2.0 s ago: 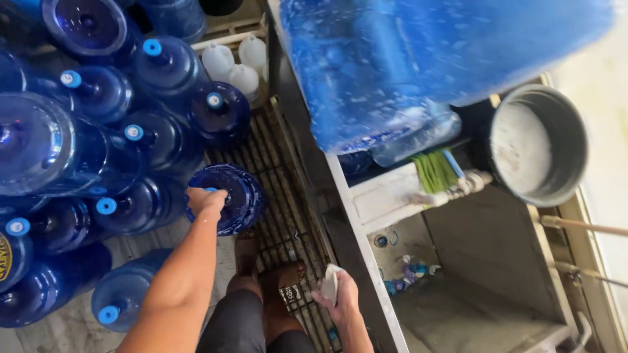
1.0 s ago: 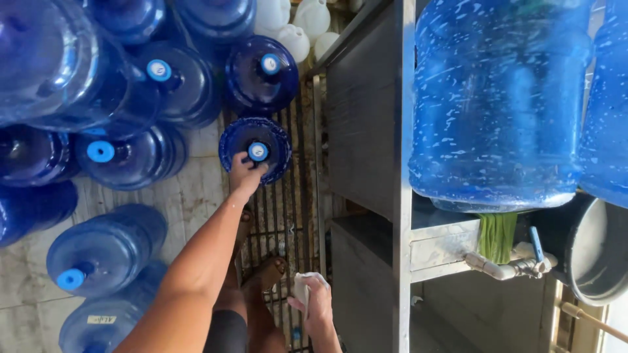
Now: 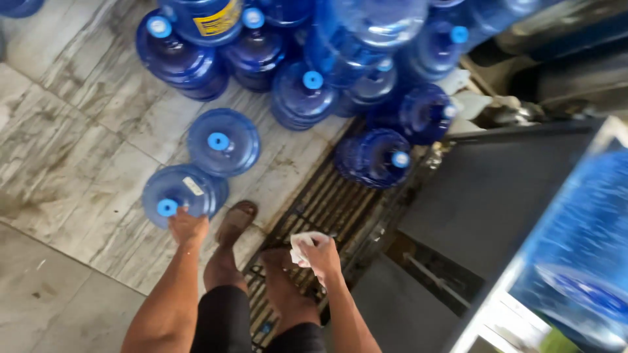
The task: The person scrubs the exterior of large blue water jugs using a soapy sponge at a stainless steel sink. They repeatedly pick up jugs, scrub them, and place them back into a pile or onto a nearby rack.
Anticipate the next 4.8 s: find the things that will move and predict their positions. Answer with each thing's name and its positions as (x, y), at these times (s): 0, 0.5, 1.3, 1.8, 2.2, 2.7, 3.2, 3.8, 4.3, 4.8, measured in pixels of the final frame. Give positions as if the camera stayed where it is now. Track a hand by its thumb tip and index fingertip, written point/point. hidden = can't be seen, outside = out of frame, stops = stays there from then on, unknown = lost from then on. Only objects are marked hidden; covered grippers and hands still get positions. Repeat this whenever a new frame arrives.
blue water jug with name label: (184, 195) (197, 216) (221, 226) (336, 202) (584, 328) outside outside outside outside outside
plain blue water jug: (224, 142) (247, 161) (297, 195) (477, 261) outside outside outside outside stops
soapy white sponge: (305, 247) (219, 189) (297, 227) outside outside outside outside outside outside outside
left hand: (202, 215)/(186, 212) (187, 234)/(168, 228) (224, 240)/(211, 223) (424, 297)/(434, 274) unknown
right hand: (297, 243)/(299, 239) (209, 184)/(226, 159) (285, 220)/(293, 200) outside outside outside outside outside outside outside

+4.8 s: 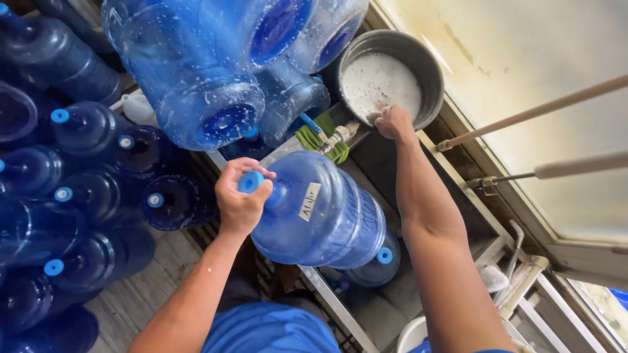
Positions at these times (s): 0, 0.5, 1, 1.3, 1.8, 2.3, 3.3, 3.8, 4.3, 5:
blue water jug with name label: (314, 211) (315, 216) (310, 212) (313, 213) (316, 210) (291, 212) (257, 205) (236, 207) (231, 219) (229, 214)
soapy white sponge: (376, 117) (382, 104) (382, 101) (383, 99) (383, 96) (364, 205) (264, 206) (270, 190) (315, 186) (280, 168)
left hand: (267, 179)/(258, 168) (255, 184)/(244, 177) (252, 190)/(243, 185) (252, 190)/(242, 184) (263, 188)/(250, 180) (237, 185)/(222, 173) (199, 146)/(183, 134) (208, 172)/(201, 153) (220, 218)/(217, 199) (215, 198)/(211, 184)
right hand: (375, 118)/(384, 115) (381, 110)/(384, 107) (358, 112)/(370, 102) (357, 110)/(360, 115) (376, 87)/(381, 99) (363, 201)/(366, 196) (253, 205)/(287, 193) (265, 198)/(279, 182) (307, 183)/(317, 170) (278, 175)/(278, 154)

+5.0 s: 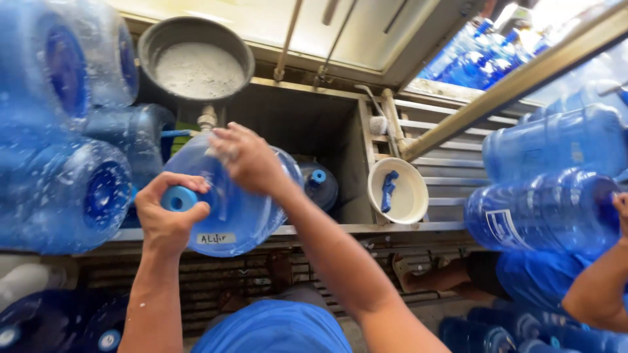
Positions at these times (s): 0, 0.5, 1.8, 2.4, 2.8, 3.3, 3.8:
soapy white sponge: (221, 149) (265, 174) (232, 161) (215, 157) (208, 170) (237, 143) (243, 208)
left hand: (209, 200)/(196, 190) (129, 219)/(94, 219) (163, 211)/(136, 206) (156, 222)/(129, 217) (158, 224)/(131, 220) (166, 228)/(136, 219) (149, 208)/(125, 205)
right hand: (226, 155)/(209, 142) (263, 178)/(261, 160) (228, 161)/(218, 146) (203, 164)/(201, 158) (196, 171)/(193, 165) (229, 139)/(224, 131) (240, 203)/(249, 172)

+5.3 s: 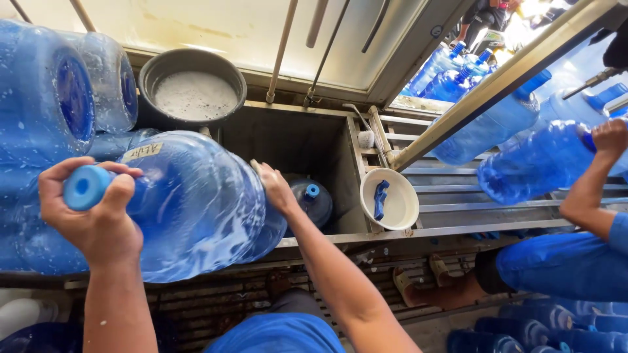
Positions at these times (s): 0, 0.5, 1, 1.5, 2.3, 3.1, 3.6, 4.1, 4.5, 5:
blue water jug with name label: (191, 204) (199, 199) (202, 201) (186, 196) (203, 193) (197, 190) (204, 195) (205, 200) (207, 201) (190, 207)
soapy white sponge: hidden (236, 196) (219, 198) (202, 200) (181, 169) (195, 187) (245, 155) (190, 187) (215, 142) (232, 207)
left hand: (131, 174)/(92, 160) (144, 163)/(104, 165) (166, 198)/(139, 186) (113, 179)/(80, 181) (141, 186)/(107, 179) (126, 171)/(88, 174) (139, 200)/(112, 180) (132, 189)/(94, 193) (164, 220)/(141, 196) (104, 203)/(65, 214)
right hand: (258, 177)/(252, 159) (230, 206)/(244, 170) (232, 153)/(219, 138) (198, 203)/(204, 171) (182, 185)/(170, 160) (190, 195)/(199, 165) (246, 161)/(236, 147) (188, 197)/(190, 164) (216, 147)/(199, 139) (226, 211)/(242, 185)

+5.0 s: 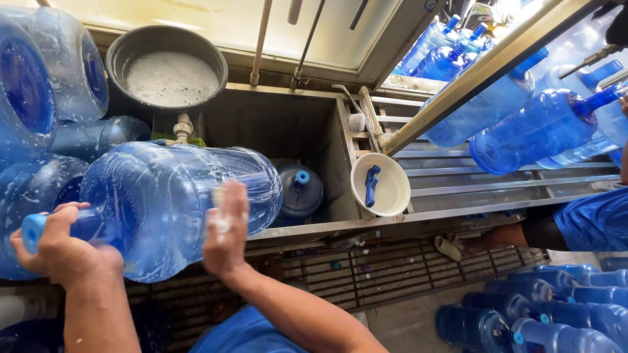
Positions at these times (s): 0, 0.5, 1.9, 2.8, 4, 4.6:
blue water jug with name label: (175, 206) (176, 210) (168, 215) (165, 222) (181, 201) (161, 198)
soapy white sponge: (220, 206) (190, 135) (178, 221) (220, 219) (154, 162) (154, 198)
left hand: (77, 209)/(34, 225) (127, 239)/(95, 217) (72, 231)/(33, 233) (32, 233)/(12, 249) (112, 220)/(72, 205) (50, 187)/(32, 195)
right hand: (213, 211)/(229, 181) (195, 149)/(178, 149) (178, 224)/(174, 190) (217, 222)/(237, 192) (152, 166)/(136, 149) (154, 208)/(158, 168)

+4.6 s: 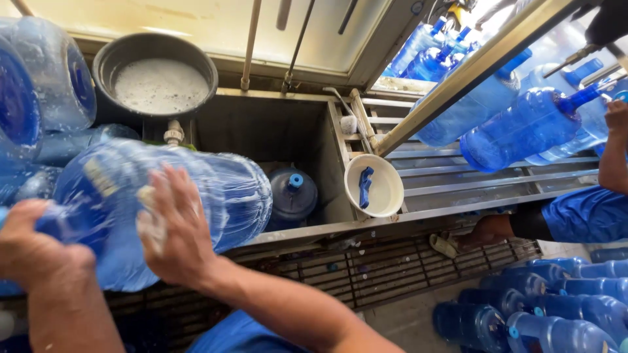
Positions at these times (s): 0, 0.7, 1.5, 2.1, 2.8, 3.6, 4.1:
blue water jug with name label: (157, 209) (157, 223) (170, 231) (180, 192) (172, 220) (159, 238) (176, 218)
soapy white sponge: (150, 211) (202, 217) hidden hidden (259, 172) (261, 179) (240, 156)
left hand: (42, 202)/(23, 211) (24, 237)/(10, 251) (23, 247)/(14, 260) (75, 201)/(42, 206) (24, 241)/(25, 257) outside (93, 285)/(96, 242)
right hand: (150, 221)/(153, 180) (197, 221)/(210, 191) (275, 214)/(272, 212) (272, 171)/(265, 181) (257, 166)/(252, 171) (263, 181)/(261, 165) (235, 168)/(230, 160)

